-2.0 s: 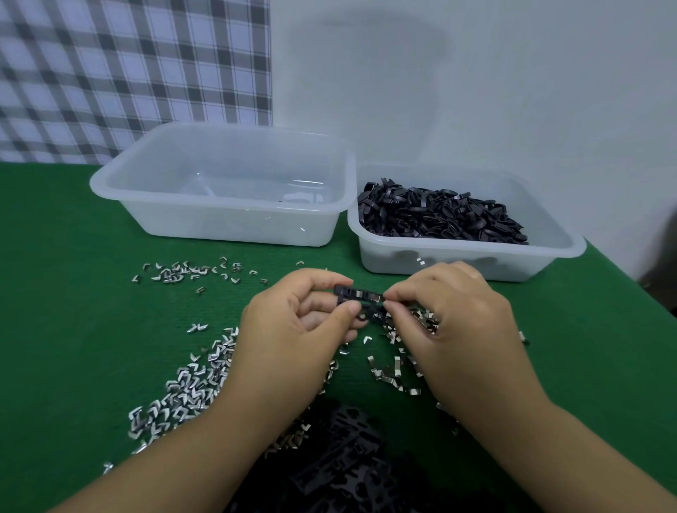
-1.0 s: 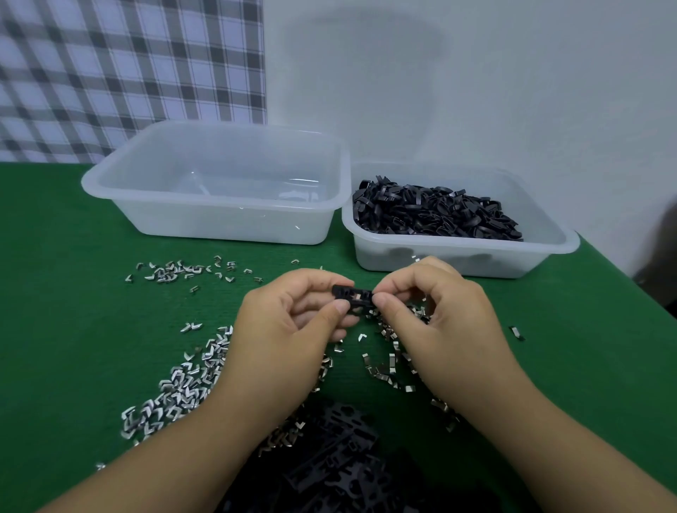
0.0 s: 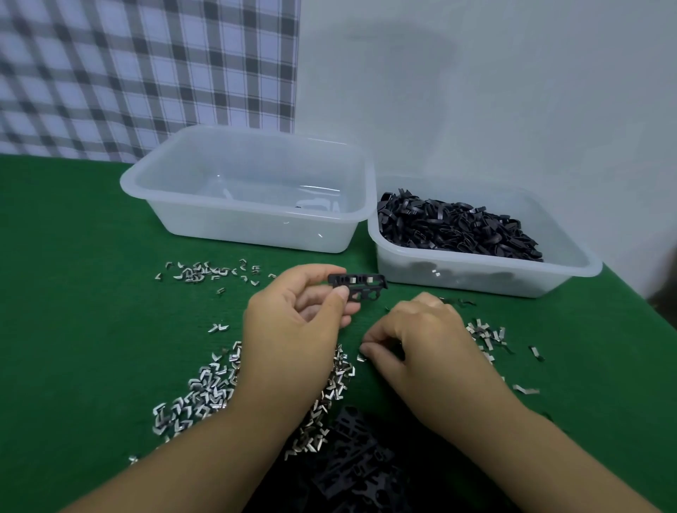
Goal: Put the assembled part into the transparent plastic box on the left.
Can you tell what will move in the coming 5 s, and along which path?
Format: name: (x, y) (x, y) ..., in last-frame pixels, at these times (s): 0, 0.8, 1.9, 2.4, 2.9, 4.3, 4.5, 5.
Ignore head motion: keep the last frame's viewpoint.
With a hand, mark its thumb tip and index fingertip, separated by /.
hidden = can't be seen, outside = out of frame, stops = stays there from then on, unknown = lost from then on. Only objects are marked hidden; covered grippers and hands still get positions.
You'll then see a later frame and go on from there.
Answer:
black plastic housing: (358, 285) (360, 290) (363, 294) (364, 294) (370, 299) (382, 321) (392, 319) (399, 317)
silver metal clip: hidden hidden (392, 322) (394, 312) (399, 309) hidden hidden hidden
left hand: (344, 288)/(350, 273) (349, 292)/(354, 275) (352, 297)/(356, 279) (354, 299)/(358, 280) (354, 300)/(365, 285) (379, 328)/(394, 319) (376, 322)/(397, 295) (386, 320)/(383, 291)
right hand: (355, 341)/(355, 345) (385, 348)/(367, 344) (389, 330)/(389, 326) (397, 322)/(395, 303) (395, 316)/(402, 308) (395, 317)/(395, 323) (384, 322)/(374, 297) (379, 318)/(372, 312)

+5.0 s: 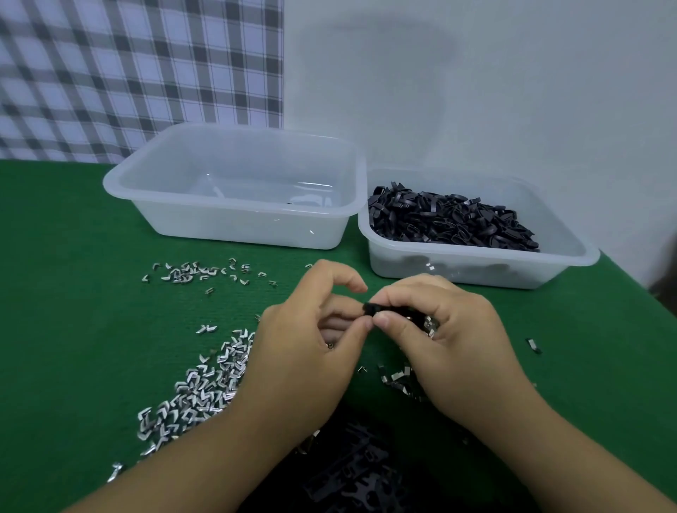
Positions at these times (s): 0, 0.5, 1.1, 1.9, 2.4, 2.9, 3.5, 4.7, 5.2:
black plastic housing: (389, 313) (346, 280) (352, 287) (371, 308) (374, 312) (378, 308) (378, 309) (377, 311) (370, 306)
silver metal clip: hidden (350, 358) (361, 334) (376, 302) (374, 310) (374, 309) hidden hidden hidden
left hand: (376, 317)/(370, 287) (329, 284)/(328, 270) (339, 289)/(339, 270) (365, 313)/(371, 299) (360, 316)/(381, 301) (373, 317)/(383, 296) (373, 318)/(384, 301) (362, 310)/(373, 298) (355, 299)/(360, 296)
right hand: (369, 315)/(361, 309) (346, 353)/(338, 348) (365, 326)/(363, 328) (393, 302)/(392, 300) (379, 317)/(369, 297) (378, 319)/(374, 301) (378, 317)/(368, 313) (387, 208)/(388, 191) (431, 290)/(432, 274)

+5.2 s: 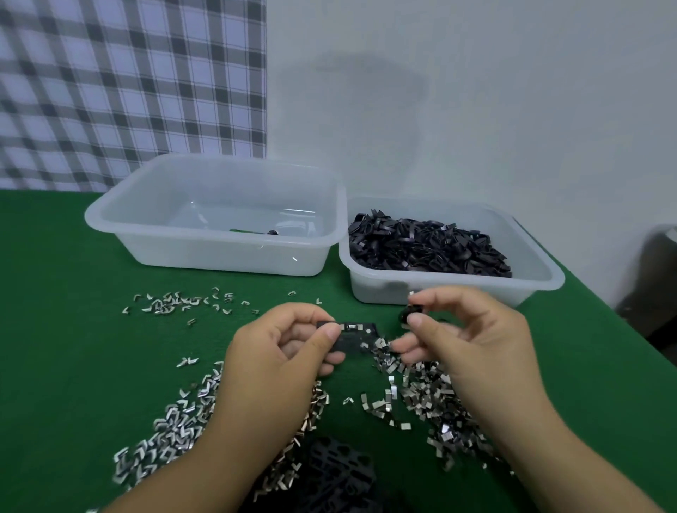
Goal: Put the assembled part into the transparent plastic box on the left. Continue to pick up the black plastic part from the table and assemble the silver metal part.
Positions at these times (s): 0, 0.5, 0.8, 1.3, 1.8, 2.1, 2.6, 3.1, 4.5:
black plastic housing: (350, 335) (350, 336) (350, 337) (356, 338) (361, 340) (370, 277) hidden hidden hidden
small black plastic lever: (410, 314) (392, 321) (389, 328) (385, 330) (385, 332) hidden hidden hidden hidden
left hand: (335, 329)/(340, 326) (336, 328)/(336, 327) (334, 327)/(338, 328) (339, 332)/(348, 329) (345, 336)/(354, 334) (332, 315)/(347, 321) (341, 340)/(348, 343) outside/(424, 471) (338, 333)/(365, 331)
right hand: (408, 319)/(408, 304) (391, 335)/(391, 304) (383, 336)/(387, 323) (379, 338)/(382, 329) (384, 334)/(373, 333) (392, 276)/(380, 261) (301, 187)/(296, 190) (412, 353)/(400, 349) (394, 343)/(392, 315)

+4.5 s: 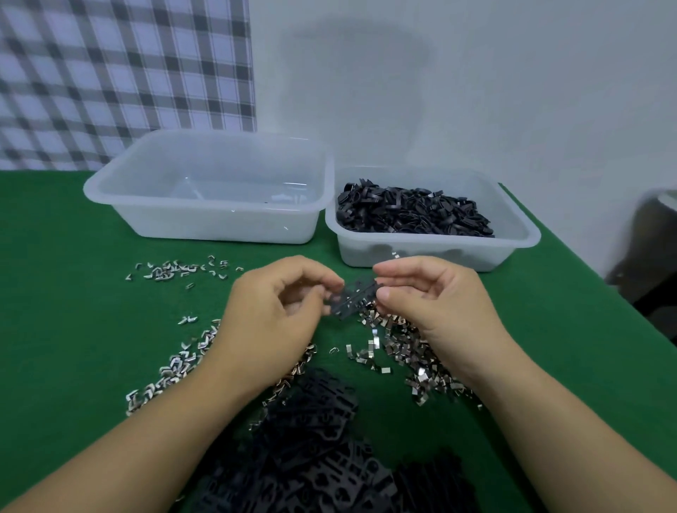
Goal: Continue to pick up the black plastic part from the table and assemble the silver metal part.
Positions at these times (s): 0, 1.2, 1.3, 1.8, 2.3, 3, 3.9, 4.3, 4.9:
black plastic housing: (353, 297) (319, 280) (318, 280) (319, 281) (318, 283) (320, 284) (329, 328) (338, 293) (342, 297)
silver metal clip: hidden hidden hidden hidden (348, 356) hidden (345, 300) (350, 288) (346, 291)
left hand: (323, 289)/(345, 284) (314, 280)/(305, 269) (313, 281)/(304, 268) (313, 282)/(304, 269) (313, 284)/(306, 270) (312, 287)/(306, 269) (342, 296)/(341, 311) (331, 297)/(335, 271) (342, 299)/(341, 297)
right hand: (374, 297)/(371, 271) (346, 337)/(338, 343) (350, 334)/(334, 334) (360, 348)/(348, 336) (340, 367)/(340, 354) (352, 329)/(351, 330) (354, 303)/(348, 298) (364, 289)/(359, 286) (362, 289)/(360, 290)

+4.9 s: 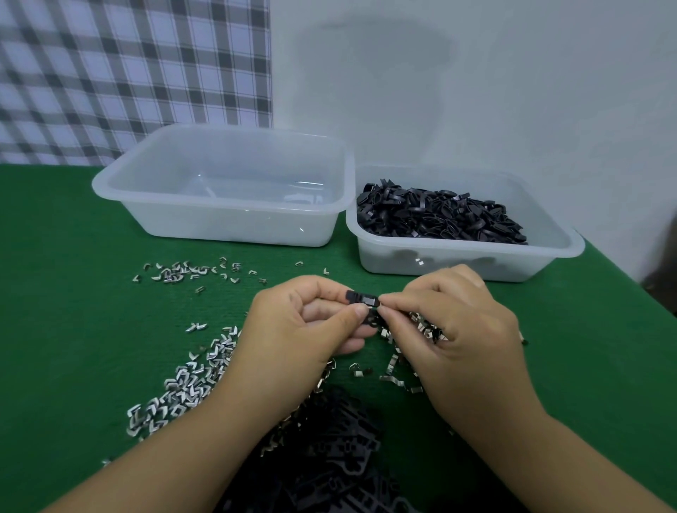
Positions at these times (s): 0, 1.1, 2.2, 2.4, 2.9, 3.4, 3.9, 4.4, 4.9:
black plastic housing: (366, 308) (365, 305) (373, 322) (372, 332) (371, 340) (369, 307) (370, 313) (369, 317) (363, 297)
silver metal clip: (370, 301) hidden hidden (368, 311) (374, 311) (390, 301) (385, 306) (381, 311) hidden
left hand: (366, 310)/(365, 308) (367, 314)/(378, 307) (371, 324)/(388, 306) (372, 318)/(378, 311) (370, 320)/(376, 325) (357, 313)/(366, 295) (359, 317)/(371, 300) (360, 319)/(378, 307) (355, 305)/(365, 279)
right hand: (389, 299)/(386, 301) (376, 311)/(374, 310) (389, 316)/(387, 311) (386, 320)/(383, 318) (385, 314)/(383, 314) (405, 302)/(403, 298) (400, 305)/(400, 302) (390, 314)/(389, 309) (377, 289)/(377, 294)

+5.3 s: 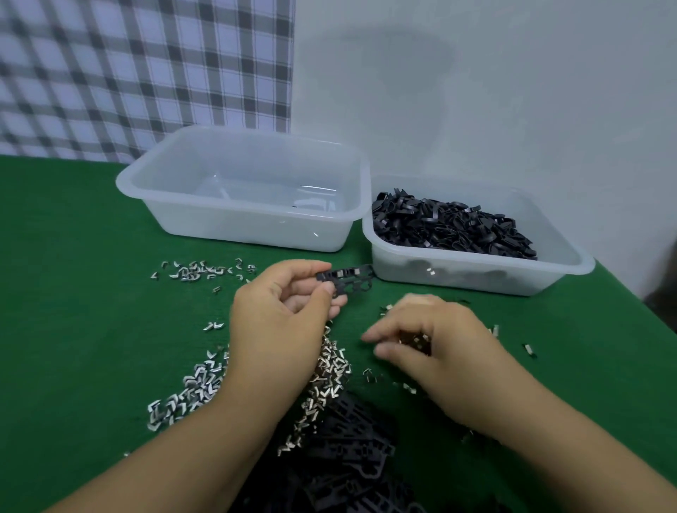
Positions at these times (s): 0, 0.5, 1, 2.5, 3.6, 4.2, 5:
black plastic housing: (345, 279) (354, 287) (375, 302) (382, 315) (393, 326) (389, 338) (384, 320)
left hand: (331, 285)/(336, 265) (338, 291)/(344, 272) (359, 307)/(363, 286) (373, 322)/(390, 295) (389, 317)/(407, 302) (386, 314)/(407, 310) (382, 327)/(387, 313)
right hand: (365, 348)/(352, 342) (360, 367)/(362, 372) (384, 323)/(389, 315) (378, 325)/(396, 329) (390, 341)/(403, 332) (388, 327)/(395, 328) (400, 311)/(399, 317)

